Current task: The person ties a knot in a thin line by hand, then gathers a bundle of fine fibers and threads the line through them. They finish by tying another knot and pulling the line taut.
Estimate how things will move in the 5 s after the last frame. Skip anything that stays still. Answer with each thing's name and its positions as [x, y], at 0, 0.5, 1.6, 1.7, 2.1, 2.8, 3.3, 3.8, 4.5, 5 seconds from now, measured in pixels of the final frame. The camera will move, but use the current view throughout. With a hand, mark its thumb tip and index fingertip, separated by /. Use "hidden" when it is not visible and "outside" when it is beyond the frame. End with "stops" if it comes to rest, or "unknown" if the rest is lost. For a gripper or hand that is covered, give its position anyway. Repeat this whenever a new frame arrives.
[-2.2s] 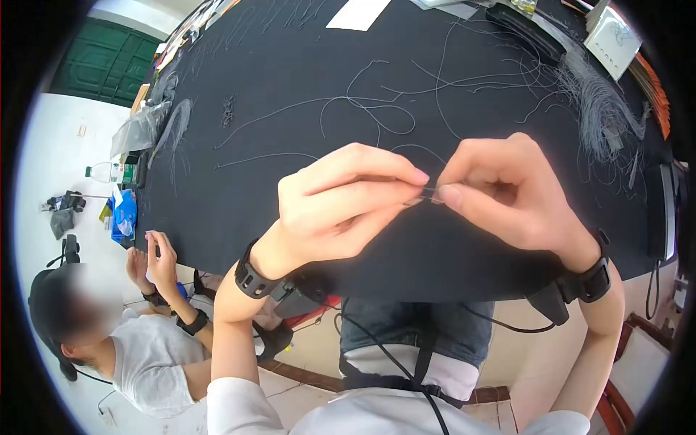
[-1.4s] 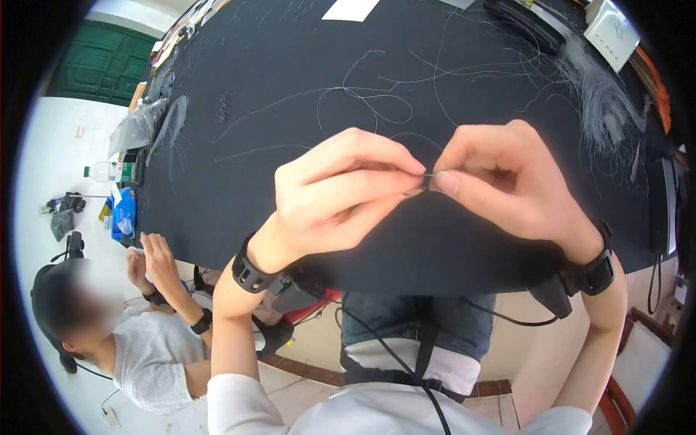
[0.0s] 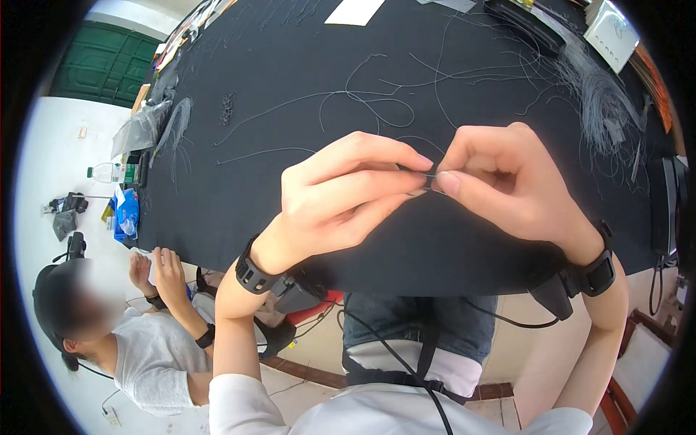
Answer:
thin gray line: [431, 176] [431, 176] [423, 166] [422, 167] [426, 171] [424, 171] [421, 170] [432, 172] [424, 163] [425, 148]
left hand: [401, 190]/[417, 179] [401, 191]/[417, 179] [400, 168]/[406, 162] [401, 164]/[407, 162] [403, 180]/[412, 174] [405, 182]/[414, 175] [405, 171]/[411, 165] [418, 190]/[423, 185] [404, 163]/[410, 159] [413, 186]/[417, 179]
right hand: [449, 184]/[457, 188] [447, 182]/[459, 189] [439, 181]/[446, 182] [439, 184]/[447, 184] [445, 174]/[453, 174] [438, 171]/[444, 170] [437, 188]/[441, 185] [442, 157]/[445, 158] [438, 184]/[446, 180] [433, 174]/[431, 184]

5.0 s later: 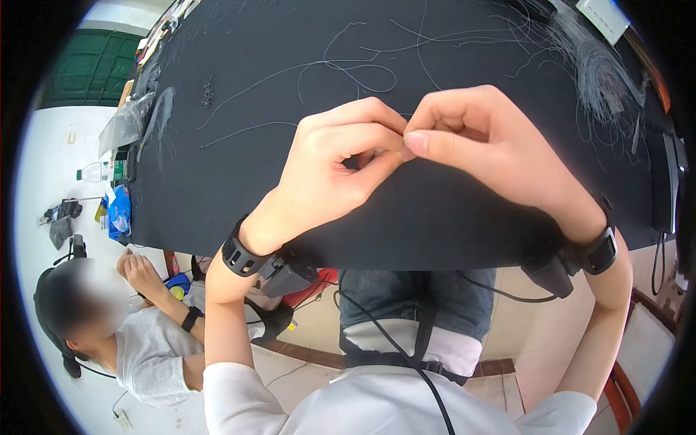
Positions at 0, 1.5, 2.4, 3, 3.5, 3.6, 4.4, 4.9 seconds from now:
thin gray line: [407, 115] [425, 137] [407, 78] [440, 105] [471, 78] [473, 77] [478, 95] [414, 123]
left hand: [397, 157]/[400, 149] [404, 161]/[413, 152] [364, 91]/[367, 87] [381, 111]/[385, 108] [394, 127]/[397, 129] [392, 126]/[397, 130] [389, 122]/[393, 124] [394, 130]/[397, 129]
right hand: [416, 141]/[415, 153] [430, 106]/[422, 113] [440, 74]/[440, 91] [493, 24]/[475, 28] [547, 10]/[534, 6] [551, 10]/[540, 6] [542, 4]/outside [426, 111]/[426, 111]

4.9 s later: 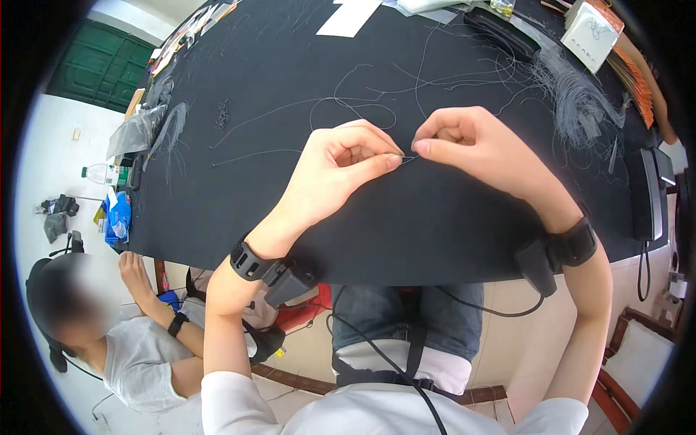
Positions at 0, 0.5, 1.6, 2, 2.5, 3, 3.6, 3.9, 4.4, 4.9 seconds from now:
thin gray line: [411, 158] [406, 163] [407, 162] [409, 150] [432, 135] [436, 134] [432, 136] [430, 136] [412, 137] [405, 146]
left hand: [395, 163]/[397, 162] [395, 171]/[398, 169] [396, 169]/[400, 164] [384, 161]/[394, 154] [398, 186]/[405, 184] [402, 195]/[408, 191] [400, 187]/[408, 182] [395, 175]/[403, 171] [386, 161]/[396, 152] [382, 164]/[392, 155]
right hand: [421, 148]/[421, 148] [417, 161]/[416, 164] [420, 161]/[421, 163] [426, 139]/[421, 151] [424, 170]/[427, 172] [429, 183]/[429, 180] [427, 185]/[425, 182] [423, 177]/[421, 173] [428, 141]/[432, 146] [424, 153]/[430, 160]

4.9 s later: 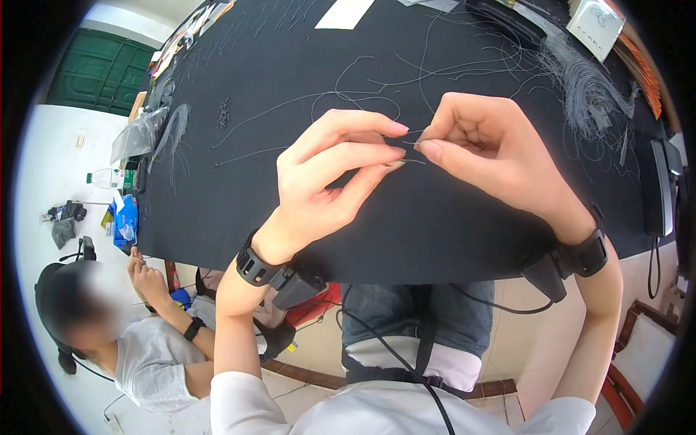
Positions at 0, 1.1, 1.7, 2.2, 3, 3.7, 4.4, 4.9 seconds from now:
thin gray line: [409, 142] [412, 155] [414, 156] [413, 154] [414, 159] [413, 158] [406, 148] [408, 160]
left hand: [385, 161]/[396, 153] [389, 165]/[399, 154] [391, 167]/[402, 159] [390, 165]/[401, 156] [393, 168]/[404, 160] [391, 168]/[402, 160] [383, 158]/[390, 150] [394, 169]/[397, 167]

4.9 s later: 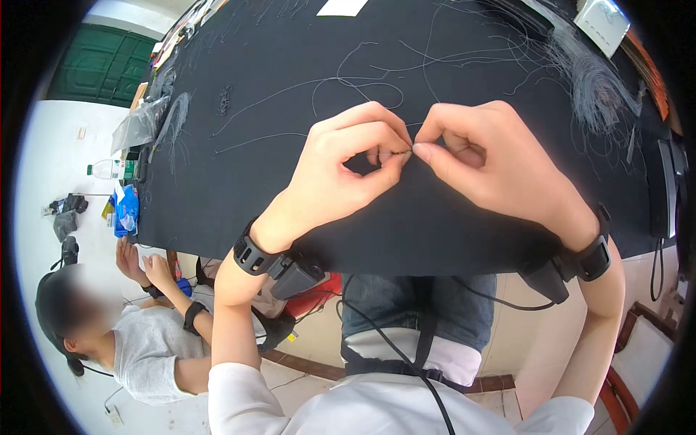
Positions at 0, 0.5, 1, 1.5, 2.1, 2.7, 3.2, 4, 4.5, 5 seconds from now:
thin gray line: [413, 147] [419, 150] [408, 147] [424, 148] [411, 146] [418, 135] [431, 176] [434, 159] [435, 163] [437, 172]
left hand: [397, 157]/[401, 154] [400, 163]/[404, 159] [392, 144]/[392, 141] [404, 168]/[411, 163] [391, 138]/[397, 134] [410, 166]/[411, 164] [416, 172]/[418, 170] [415, 177]/[422, 169] [421, 177]/[423, 173] [419, 181]/[418, 175]
right hand: [430, 150]/[437, 149] [434, 139]/[435, 135] [427, 169]/[435, 164] [435, 132]/[442, 134] [430, 173]/[434, 169] [426, 171]/[433, 174] [429, 164]/[424, 174] [439, 129]/[438, 142] [436, 132]/[441, 150] [429, 152]/[434, 165]

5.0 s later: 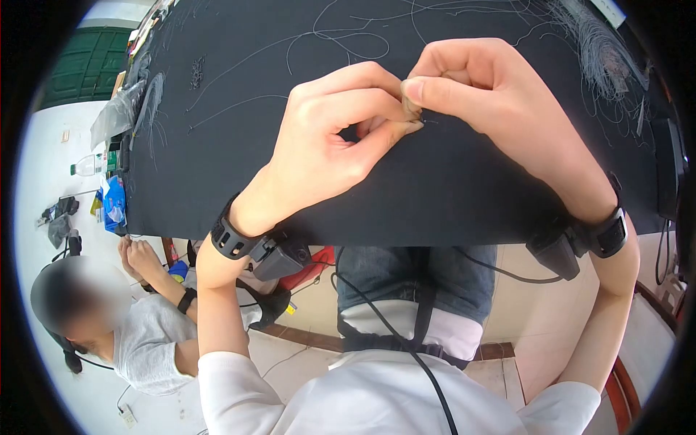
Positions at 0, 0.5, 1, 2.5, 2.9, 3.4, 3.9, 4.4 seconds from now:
thin gray line: [423, 117] [421, 106] [410, 96] [432, 69] [459, 58] [474, 44] [472, 41] [413, 66]
left hand: [404, 129]/[401, 121] [401, 127]/[412, 118] [381, 103]/[393, 92] [367, 63]/[371, 61] [384, 87]/[385, 91] [391, 100]/[391, 102] [385, 96]/[385, 95] [383, 107]/[392, 92]
right hand: [412, 92]/[419, 109] [419, 74]/[417, 84] [414, 103]/[422, 108] [468, 8]/[455, 21] outside outside outside [429, 73]/[436, 88]

